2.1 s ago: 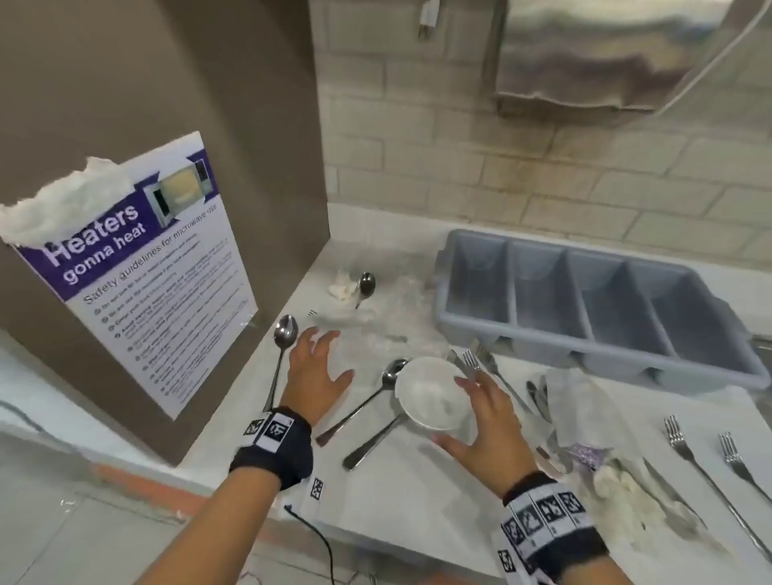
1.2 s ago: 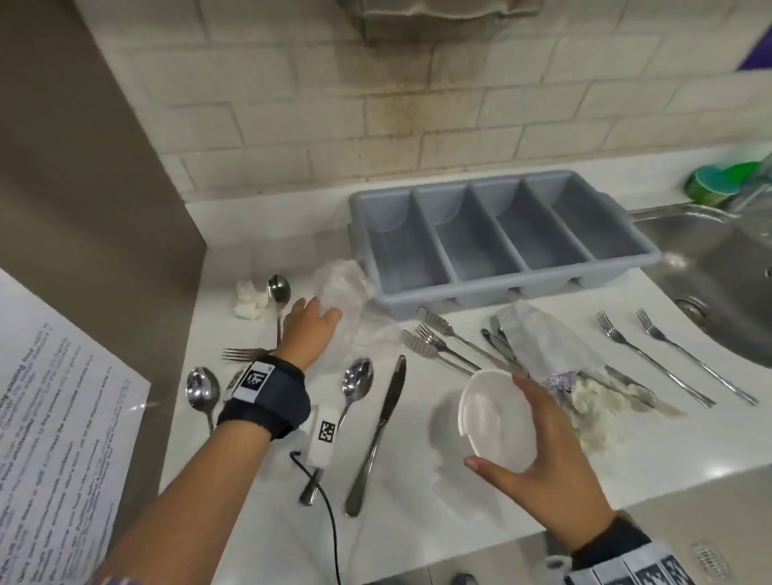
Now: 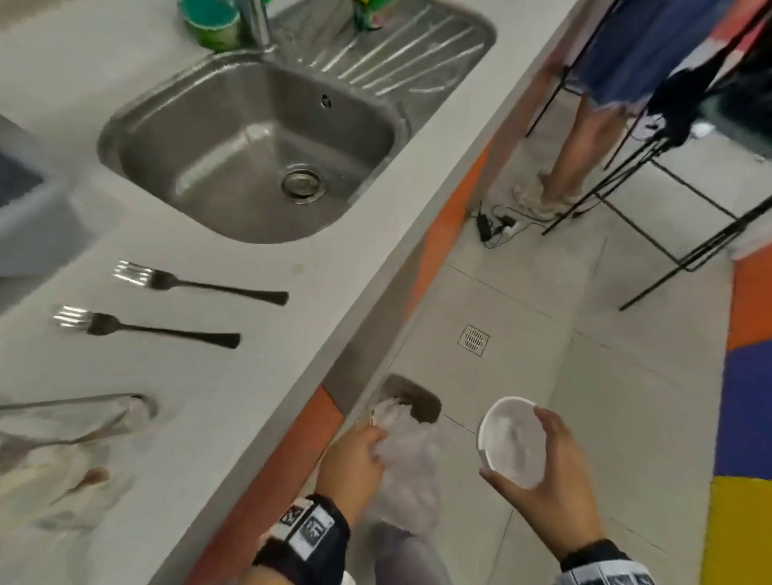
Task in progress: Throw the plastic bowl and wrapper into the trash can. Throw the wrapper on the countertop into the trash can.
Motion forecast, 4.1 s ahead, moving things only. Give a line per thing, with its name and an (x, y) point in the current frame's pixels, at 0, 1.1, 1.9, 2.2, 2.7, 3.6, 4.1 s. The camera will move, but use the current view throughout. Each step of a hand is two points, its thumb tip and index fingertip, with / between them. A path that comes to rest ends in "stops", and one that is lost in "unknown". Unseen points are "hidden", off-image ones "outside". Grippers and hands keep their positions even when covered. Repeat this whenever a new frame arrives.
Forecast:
white plastic bowl: (513, 441) hidden (361, 452) (361, 452) (361, 452) (361, 452) hidden
clear plastic bag: (408, 464) (398, 401) hidden hidden hidden hidden hidden
white wrapper with purple print: outside outside outside outside outside outside (403, 418)
large crumpled tissue: (14, 526) (14, 526) (14, 526) (14, 526) (99, 488) (262, 416) (529, 445)

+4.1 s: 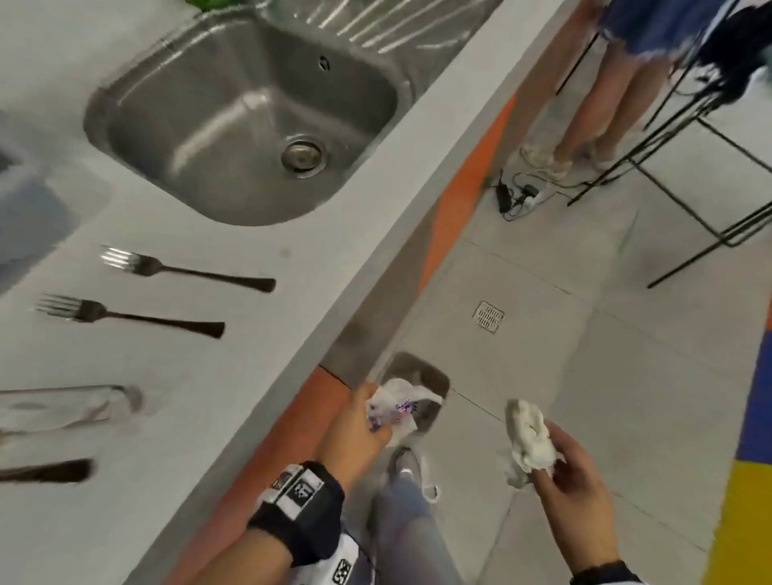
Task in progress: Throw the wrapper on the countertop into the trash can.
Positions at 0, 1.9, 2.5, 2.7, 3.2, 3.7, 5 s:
thin white paper strip: (60, 413) (60, 413) (7, 419) outside outside outside outside

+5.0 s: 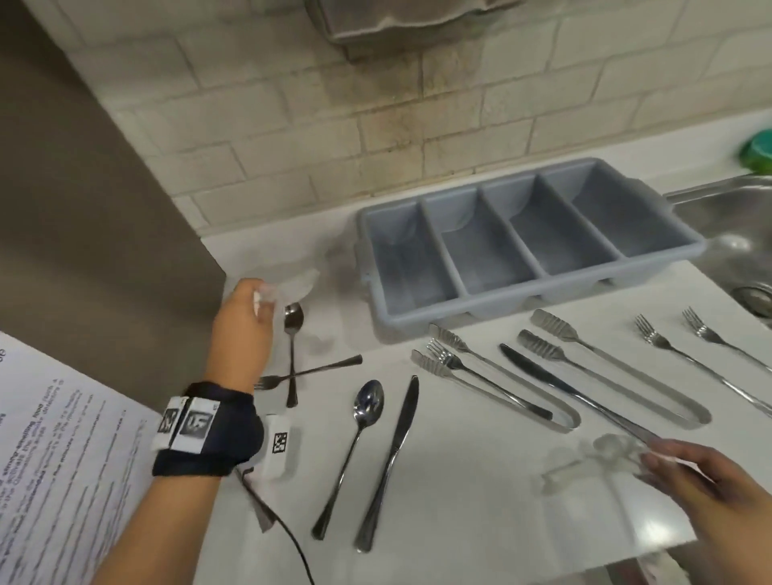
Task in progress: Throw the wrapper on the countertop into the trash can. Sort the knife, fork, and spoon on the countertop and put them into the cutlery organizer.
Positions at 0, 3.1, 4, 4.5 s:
shorter metal tongs: (501, 380) hidden (479, 227) (462, 240)
table knife: (388, 462) hidden (389, 416) (389, 264)

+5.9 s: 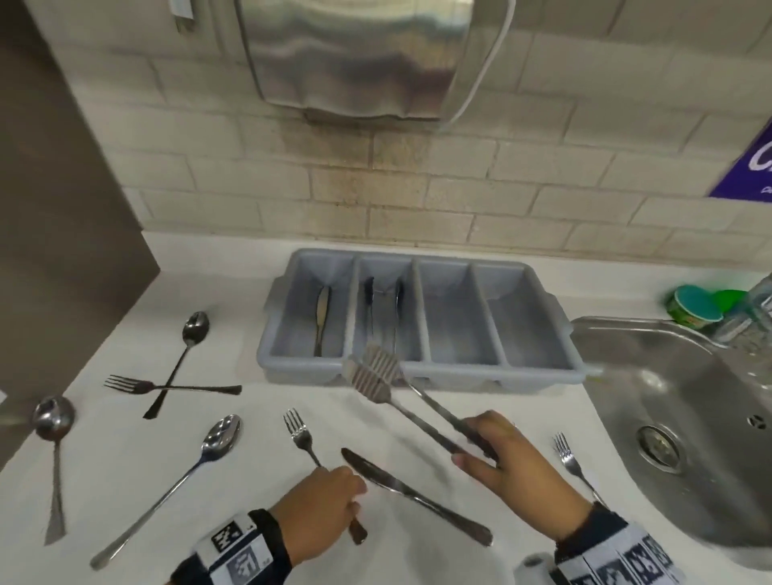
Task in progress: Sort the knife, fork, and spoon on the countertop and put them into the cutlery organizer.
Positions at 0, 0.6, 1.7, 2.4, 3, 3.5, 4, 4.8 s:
longer metal tongs: (420, 404) (394, 306) hidden hidden hidden hidden hidden hidden
table knife: (416, 496) (416, 496) (416, 496) (428, 503) (366, 487) (305, 291) (325, 331) hidden
metal fork: (322, 470) (308, 481) (452, 322) (454, 332) hidden hidden hidden hidden
metal fork: hidden hidden (587, 486) (530, 319) (447, 330) hidden hidden hidden
metal fork: (583, 475) (583, 475) (583, 475) (583, 475) (583, 475) (532, 464) (537, 486) (442, 329)
slotted metal spoon: (171, 489) (171, 489) (171, 489) (171, 489) (171, 489) (171, 489) (171, 489) (206, 449)
left hand: (357, 492)/(369, 480) (300, 520)/(298, 490) (451, 341)/(448, 342) (431, 505)/(442, 473) (330, 553)/(352, 540) (295, 302)/(311, 306) (334, 320)/(330, 325) (200, 444)/(216, 432)
right hand: (450, 458)/(447, 438) (380, 340)/(391, 329) (594, 515)/(594, 507) (542, 337)/(530, 323) (451, 331)/(442, 320) (529, 478)/(530, 447) (568, 510)/(554, 503) (443, 336)/(436, 323)

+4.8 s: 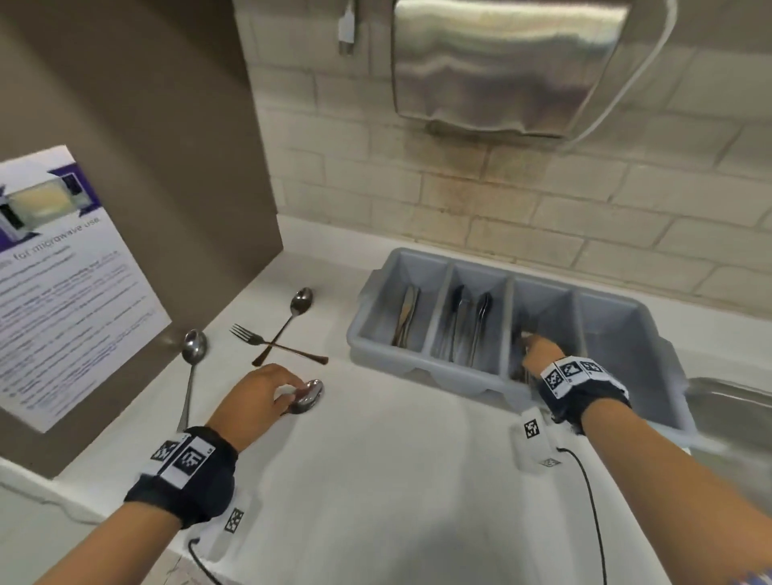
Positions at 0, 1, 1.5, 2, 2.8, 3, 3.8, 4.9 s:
slotted metal spoon: (293, 402) hidden hidden (601, 367) hidden hidden hidden hidden
large metal spoon: (191, 376) (191, 376) (191, 376) (191, 376) hidden hidden (148, 348) (626, 353)
small metal spoon: (285, 326) (285, 326) (285, 326) (285, 326) (285, 326) (285, 326) (290, 277) outside

